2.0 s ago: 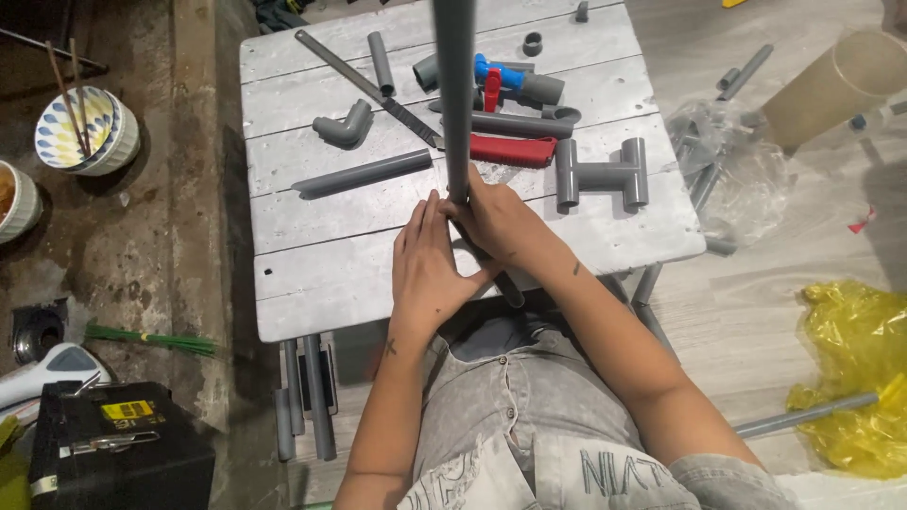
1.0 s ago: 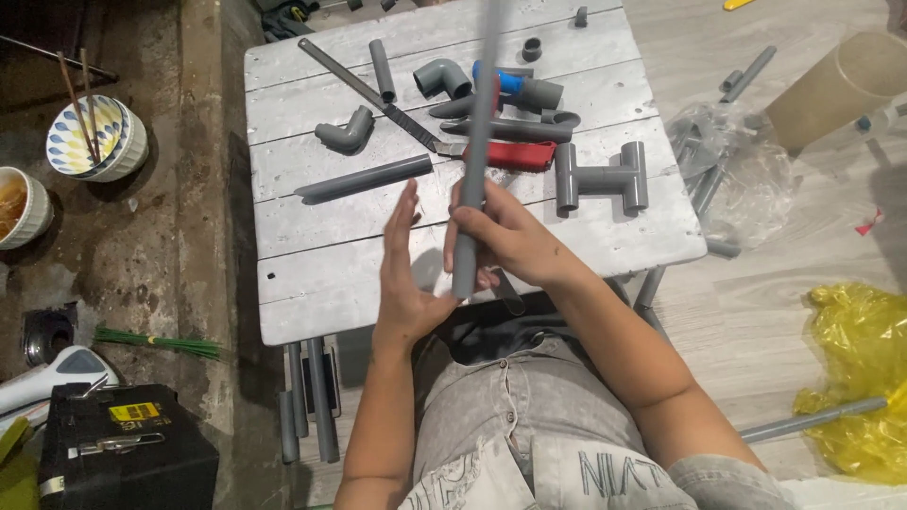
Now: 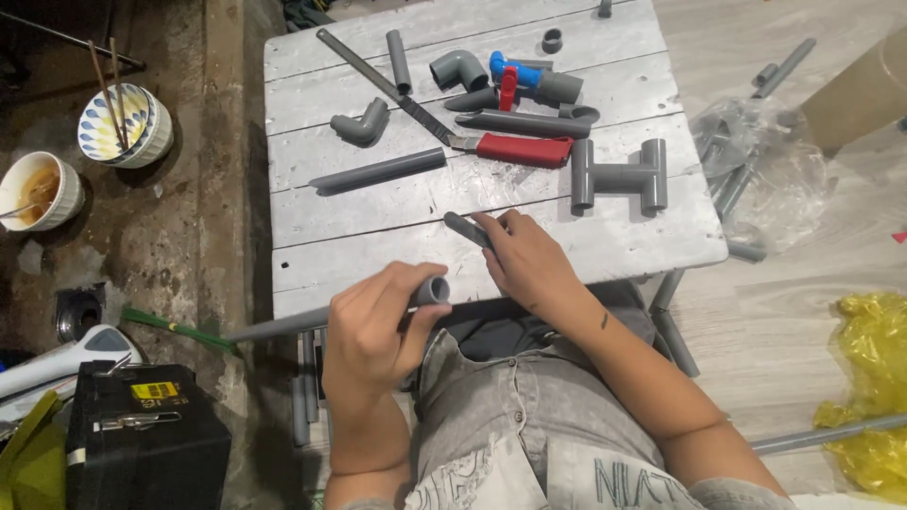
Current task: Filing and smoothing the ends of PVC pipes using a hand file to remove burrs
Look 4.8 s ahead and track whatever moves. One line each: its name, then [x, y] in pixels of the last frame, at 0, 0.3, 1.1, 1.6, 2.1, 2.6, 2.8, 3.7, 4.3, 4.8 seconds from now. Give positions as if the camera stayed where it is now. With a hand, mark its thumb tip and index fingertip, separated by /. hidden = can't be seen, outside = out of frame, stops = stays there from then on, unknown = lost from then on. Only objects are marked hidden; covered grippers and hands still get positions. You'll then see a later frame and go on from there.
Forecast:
long gray PVC pipe: [315, 319] [415, 321] [451, 290] [440, 318] [444, 312] [442, 316] [447, 279] [447, 277] [460, 280] [462, 278]
flat dark hand file: [479, 237] [487, 232] [512, 228] [487, 257] [493, 247] [486, 240] [542, 195] [517, 217] [497, 243] [503, 245]
left hand: [457, 307]/[447, 268] [434, 333]/[446, 294] [444, 265]/[464, 254] [460, 258]/[478, 252] [453, 247]/[490, 239] [460, 237]/[490, 220] [450, 238]/[483, 221] [447, 239]/[480, 220] [463, 245]/[498, 226] [468, 237]/[503, 228]
right hand: [488, 248]/[479, 214] [501, 250]/[478, 217] [516, 241]/[491, 210] [496, 274]/[469, 253] [496, 263]/[472, 249] [501, 249]/[471, 241] [538, 216]/[515, 200] [517, 240]/[490, 226] [503, 254]/[475, 244] [511, 259]/[479, 238]

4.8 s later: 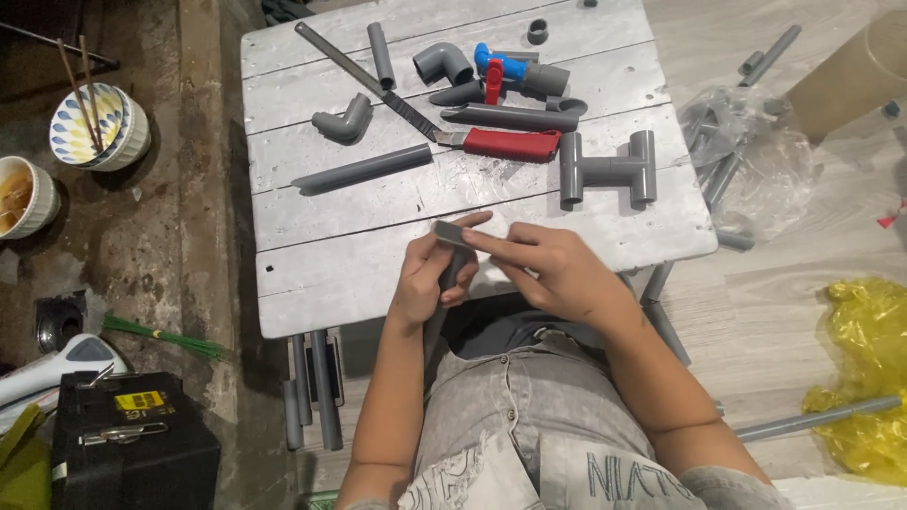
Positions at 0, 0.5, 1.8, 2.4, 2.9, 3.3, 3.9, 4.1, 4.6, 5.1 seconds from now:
long gray PVC pipe: [448, 276] [456, 278] [455, 276] [454, 272] [451, 267] [467, 277] [447, 274] [462, 282] [444, 329] [433, 321]
left hand: [452, 235]/[488, 224] [457, 236]/[494, 227] [456, 234]/[490, 221] [459, 231]/[494, 224] [461, 232]/[494, 223] [476, 240]/[500, 251] [454, 237]/[485, 220] [471, 238]/[496, 242] [484, 248]/[500, 252] [482, 244]/[489, 267]
right hand: [495, 255]/[462, 236] [504, 253]/[471, 237] [507, 257]/[476, 252] [508, 251]/[474, 241] [509, 257]/[477, 251] [509, 258]/[469, 237] [516, 262]/[479, 232] [511, 259]/[472, 228] stops

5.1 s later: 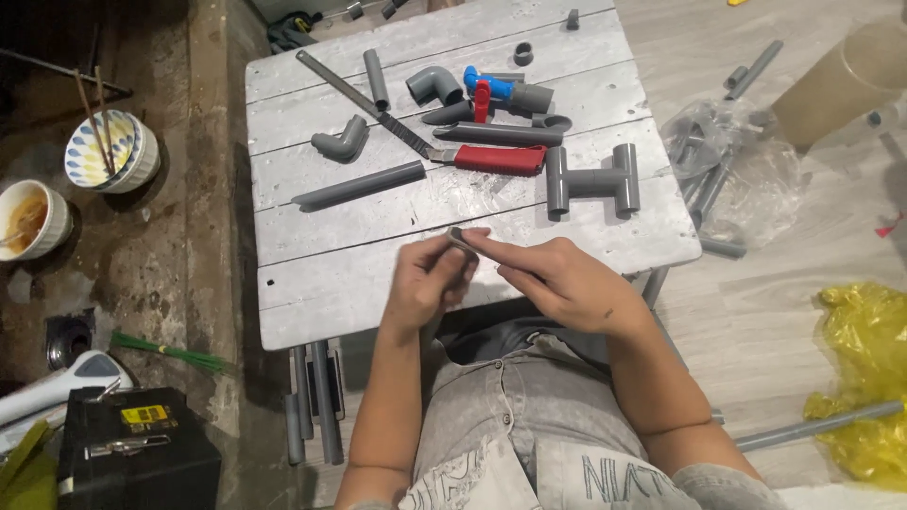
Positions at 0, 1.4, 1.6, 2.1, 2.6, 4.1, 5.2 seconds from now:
long gray PVC pipe: [429, 326] [430, 341] [426, 330] [445, 302] [444, 310] [438, 252] [446, 339]
flat dark hand file: [483, 252] [482, 260] [486, 263] [548, 220] [530, 232] [519, 230] [513, 236]
left hand: [476, 251]/[484, 274] [473, 257]/[491, 260] [470, 254]/[491, 253] [452, 271]/[486, 259] [459, 263]/[486, 257] [449, 226]/[453, 198] [480, 239]/[494, 257]
right hand: [507, 266]/[461, 233] [518, 273]/[462, 242] [527, 277]/[470, 246] [569, 246]/[529, 195] [553, 255]/[511, 207] [534, 247]/[499, 206] [531, 247]/[492, 226]

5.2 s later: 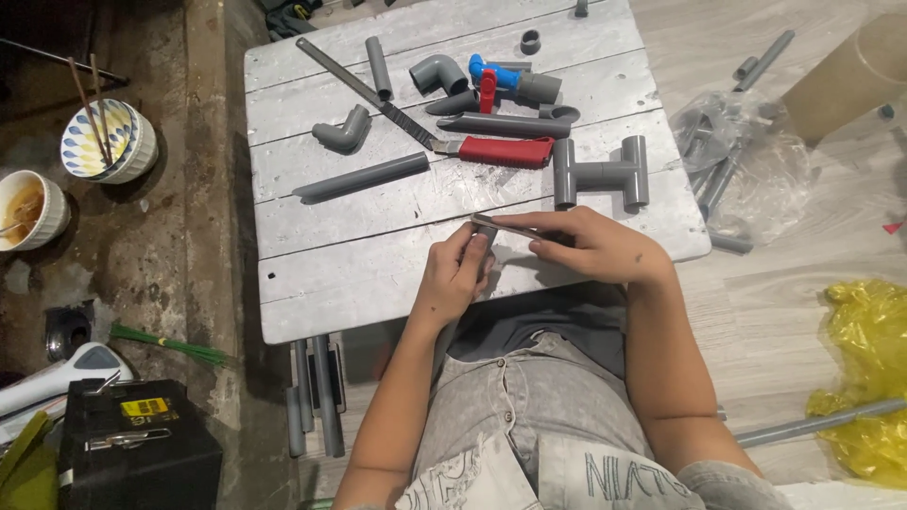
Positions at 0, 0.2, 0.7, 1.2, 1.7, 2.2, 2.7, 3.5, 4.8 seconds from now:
flat dark hand file: [516, 231] [500, 229] [514, 234] [504, 234] [501, 229] [497, 214] [487, 226] [489, 230] [519, 238]
left hand: [482, 233]/[496, 252] [480, 235]/[496, 248] [485, 237]/[500, 248] [488, 237]/[494, 265] [483, 238]/[496, 252] [485, 234]/[501, 230] [482, 237]/[491, 262] [485, 237]/[488, 271] [492, 240]/[502, 253]
right hand: [534, 242]/[494, 221] [518, 245]/[480, 215] [532, 248]/[492, 222] [536, 253]/[496, 227] [538, 250]/[498, 223] [532, 232]/[493, 198] [525, 249]/[484, 216] [523, 249]/[486, 224] [548, 259]/[508, 228]

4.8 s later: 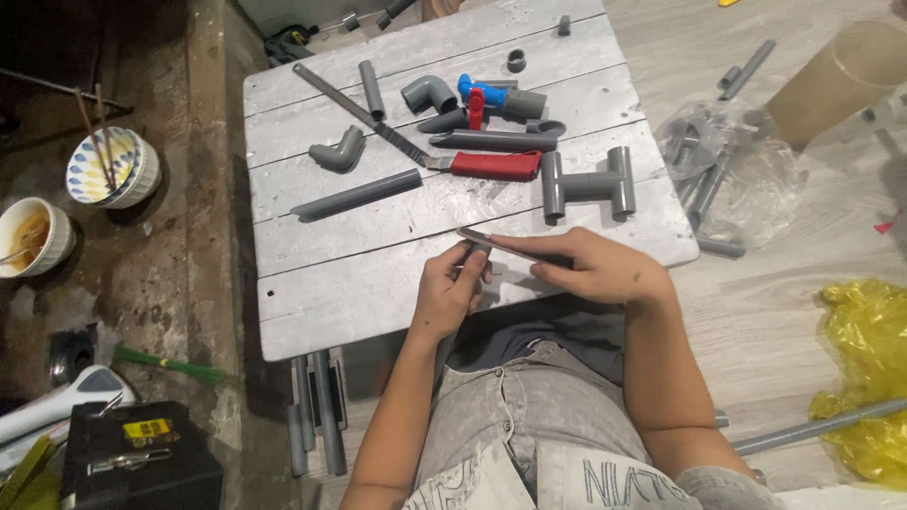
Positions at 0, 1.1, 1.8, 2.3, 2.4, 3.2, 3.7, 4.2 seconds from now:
long gray PVC pipe: [445, 350] [446, 349] [443, 351] [444, 350] [444, 349] [451, 348] [448, 332] [452, 353]
flat dark hand file: [506, 249] [505, 249] [506, 251] [460, 240] [473, 240] [470, 242] [511, 251] [471, 243]
left hand: [481, 252]/[492, 264] [478, 251]/[491, 260] [474, 253]/[490, 259] [481, 253]/[487, 281] [475, 250]/[481, 280] [478, 251]/[484, 277] [471, 246]/[479, 274] [482, 250]/[488, 283]
right hand: [535, 268]/[495, 240] [540, 270]/[492, 238] [541, 275]/[487, 241] [506, 275]/[454, 232] [517, 270]/[461, 233] [518, 270]/[458, 235] [548, 274]/[487, 238] [522, 271]/[459, 234]

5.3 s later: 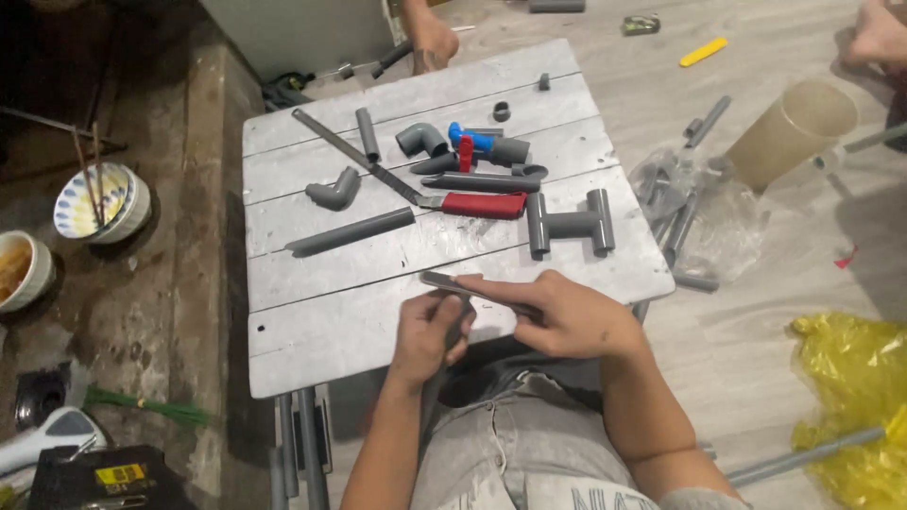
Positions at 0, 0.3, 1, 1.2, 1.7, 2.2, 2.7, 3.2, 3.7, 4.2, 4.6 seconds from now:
long gray PVC pipe: [452, 334] [443, 382] [438, 326] [435, 327] [438, 380] [444, 383] [434, 326] [436, 356] [434, 392] [445, 362] [465, 308]
flat dark hand file: [476, 293] [476, 289] [486, 284] [480, 285] [462, 285] [465, 287] [504, 256] [505, 256] [497, 266] [506, 265] [496, 282]
left hand: [467, 286]/[475, 321] [482, 294]/[488, 322] [469, 280]/[464, 315] [465, 280]/[462, 317] [458, 282]/[460, 312] [475, 295]/[483, 310] [436, 284]/[461, 264] [444, 326]/[462, 314] [434, 360]/[472, 375] [446, 334]/[456, 321] [469, 304]/[465, 264]
right hand: [526, 319]/[460, 277] [529, 323]/[460, 279] [528, 320]/[463, 271] [523, 318]/[457, 270] [516, 321]/[451, 272] [518, 320]/[449, 274] [537, 282]/[491, 239] [532, 282]/[493, 240] [525, 289]/[485, 254] [526, 285]/[491, 247] [498, 306]/[483, 294]

